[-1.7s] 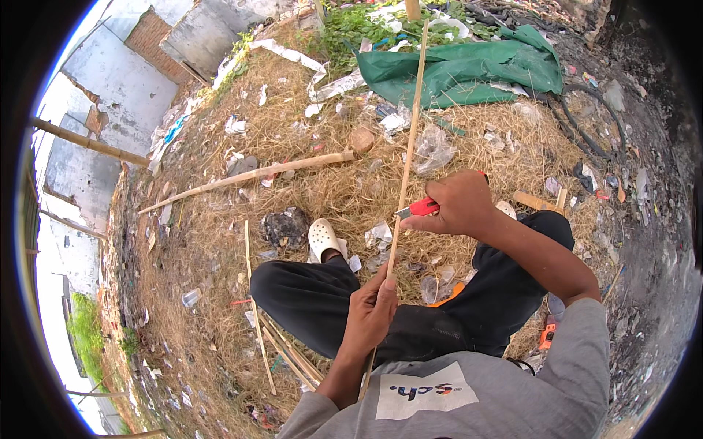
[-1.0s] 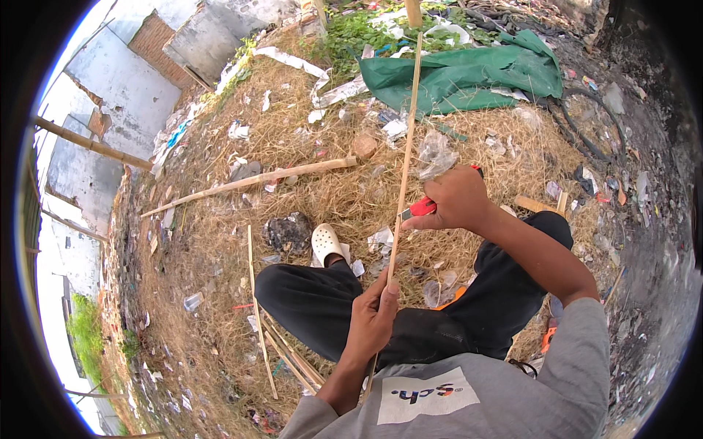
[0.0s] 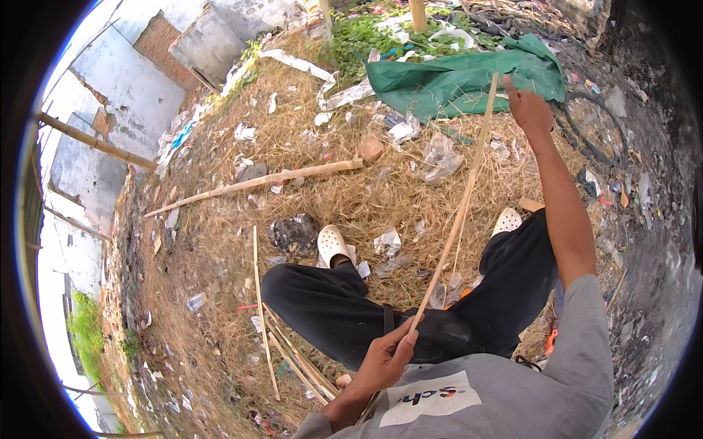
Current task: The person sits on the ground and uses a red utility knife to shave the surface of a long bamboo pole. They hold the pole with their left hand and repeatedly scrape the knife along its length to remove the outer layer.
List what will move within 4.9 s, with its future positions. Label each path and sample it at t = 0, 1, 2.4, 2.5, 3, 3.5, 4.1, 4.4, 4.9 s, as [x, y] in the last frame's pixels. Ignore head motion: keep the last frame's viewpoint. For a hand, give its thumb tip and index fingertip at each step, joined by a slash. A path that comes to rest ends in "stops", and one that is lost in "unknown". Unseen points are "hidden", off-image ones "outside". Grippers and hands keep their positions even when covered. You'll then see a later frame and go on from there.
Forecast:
long split bamboo strip: [449, 244] [417, 228] [404, 205] [408, 205] [409, 207] [416, 210] [427, 220] [446, 239] [410, 256]
red utility knife: [510, 97] [447, 149] [428, 214] [424, 220] [426, 196] [434, 170] [454, 135] [501, 101] hidden
left hand: [408, 333]/[414, 314] [402, 315]/[403, 295] [387, 255]/[409, 249] [393, 257]/[411, 249] [395, 260]/[413, 251] [400, 265]/[420, 258] [404, 292]/[426, 287] [407, 322]/[430, 319] [384, 324]/[407, 324]
right hand: [485, 94]/[506, 117] [437, 160]/[460, 148] [416, 236]/[448, 213] [414, 239]/[446, 216] [412, 221]/[444, 200] [420, 189]/[452, 173] [440, 142]/[469, 133] [483, 99]/[505, 109] [517, 154]/[538, 162]

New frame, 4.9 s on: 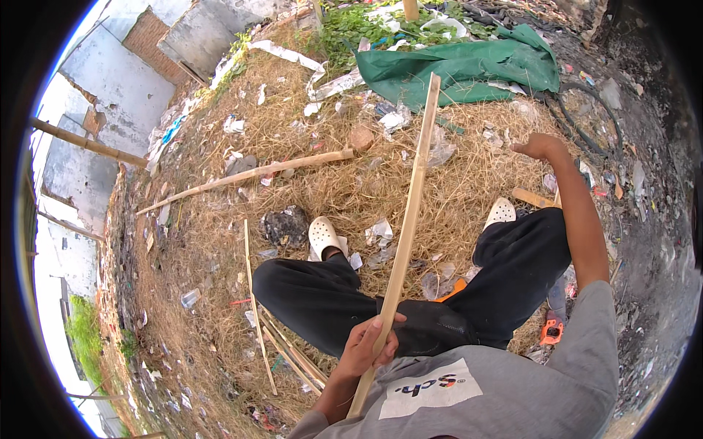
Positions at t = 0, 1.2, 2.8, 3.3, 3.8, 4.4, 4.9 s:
long split bamboo strip: [404, 247] [407, 213] [395, 226] [394, 205] [405, 204] [396, 210] [418, 217]
red utility knife: hidden [428, 167] [503, 105] [422, 203] [433, 166] [420, 200] [448, 126]
left hand: [377, 317]/[401, 317] [389, 260]/[413, 257] [374, 291]/[401, 293] [383, 268]/[405, 274] [384, 275]/[400, 288] [380, 272]/[394, 285] [392, 292]/[404, 310]
right hand: [514, 143]/[535, 151] [411, 185]/[446, 175] [483, 94]/[509, 122] [409, 216]/[442, 199] [415, 182]/[448, 171] [407, 224]/[441, 197] [432, 138]/[461, 133]

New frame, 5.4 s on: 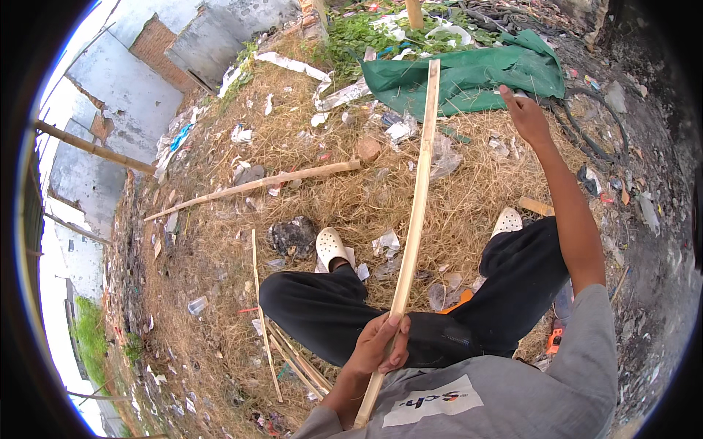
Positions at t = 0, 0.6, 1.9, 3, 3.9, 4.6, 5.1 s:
long split bamboo strip: [413, 241] [394, 217] [443, 239] [447, 237] [382, 224] [404, 223] [395, 220]
red utility knife: [518, 103] [421, 205] [499, 97] [491, 81] [434, 204] [432, 170] [420, 202]
left hand: [390, 314]/[404, 328] [385, 285]/[401, 298] [413, 332]/[423, 344] [411, 346]/[421, 359] [377, 281]/[393, 290] [393, 293]/[406, 302] [390, 290]/[402, 297]
right hand: [498, 94]/[516, 122] [404, 231]/[441, 207] [483, 85]/[500, 107] [493, 74]/[500, 80] [417, 219]/[454, 211] [412, 195]/[446, 188] [407, 224]/[443, 200]

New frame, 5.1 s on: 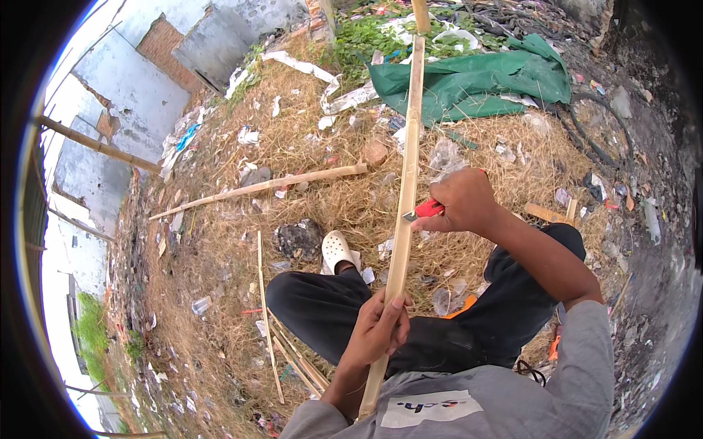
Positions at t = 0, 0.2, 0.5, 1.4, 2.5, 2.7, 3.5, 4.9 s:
long split bamboo strip: [403, 226] [404, 227] [426, 238] [410, 235] [408, 231] [424, 235] [420, 234] [408, 268]
red utility knife: [428, 209] [430, 201] [461, 143] [435, 222] [450, 177] [466, 147] [461, 169] [494, 133]
left hand: [397, 295]/[409, 302] [397, 297]/[409, 304] [407, 320]/[418, 327] [396, 308]/[411, 319] [395, 310]/[411, 313] [404, 324]/[419, 329] [423, 243]/[431, 232] [408, 320]/[412, 301]
right hand: [415, 230]/[451, 206] [417, 214]/[452, 194] [443, 157]/[473, 157] [420, 239]/[453, 218] [434, 182]/[462, 182] [447, 150]/[463, 159] [440, 180]/[470, 183] [471, 133]/[498, 150]

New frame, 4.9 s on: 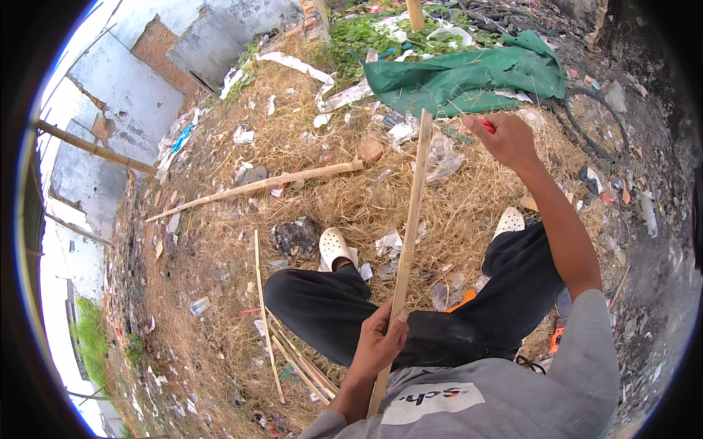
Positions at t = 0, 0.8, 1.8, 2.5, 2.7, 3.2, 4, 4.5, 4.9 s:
long split bamboo strip: [405, 261] [407, 246] [438, 267] [397, 258] [399, 255] [390, 255] [397, 254] [401, 260] [415, 266]
red utility knife: [488, 126] [431, 204] [486, 103] [416, 228] [418, 211] [416, 223] [422, 217] [432, 179] [468, 107]
left hand: [407, 313]/[410, 294] [412, 299]/[408, 275] [424, 341]/[426, 319] [400, 303]/[404, 286] [403, 305]/[410, 290] [391, 292]/[406, 286] [392, 295]/[410, 295] [396, 303]/[413, 304] [409, 321]/[423, 325]
right hand: [465, 126]/[493, 143] [416, 230]/[452, 206] [468, 103]/[491, 118] [404, 247]/[439, 224] [407, 216]/[441, 200] [404, 243]/[439, 222] [407, 238]/[443, 213] [419, 198]/[452, 173] [451, 111]/[477, 119]

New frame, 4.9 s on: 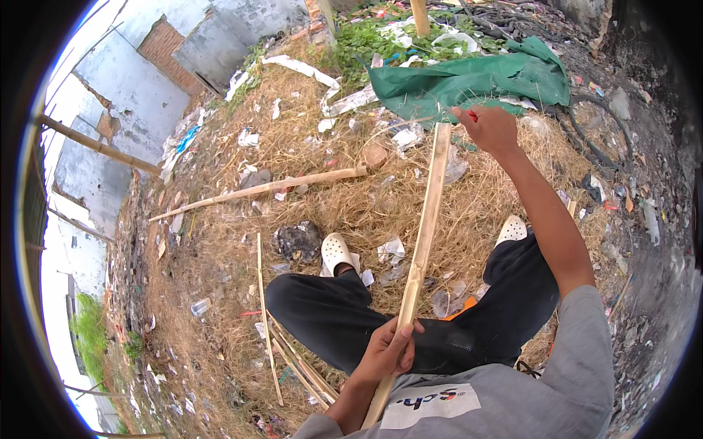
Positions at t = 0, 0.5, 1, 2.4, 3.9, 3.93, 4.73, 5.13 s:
long split bamboo strip: [416, 274] [395, 254] [402, 259] [389, 265] [398, 268] [398, 268] [390, 277] [397, 261]
red utility knife: [472, 115] [418, 232] [436, 181] [415, 237] [437, 170] [438, 168] [488, 120] [430, 229]
left hand: [409, 329]/[423, 333] [381, 290]/[398, 303] [389, 296]/[404, 312] [383, 312]/[397, 321] [397, 321]/[401, 330] [397, 321]/[402, 330] [388, 331]/[397, 338] [392, 304]/[404, 316]
right hand: [455, 120]/[481, 127] [406, 248]/[440, 227] [415, 203]/[453, 190] [403, 263]/[437, 234] [421, 187]/[455, 171] [422, 184]/[455, 169] [467, 113]/[494, 140] [415, 248]/[450, 227]

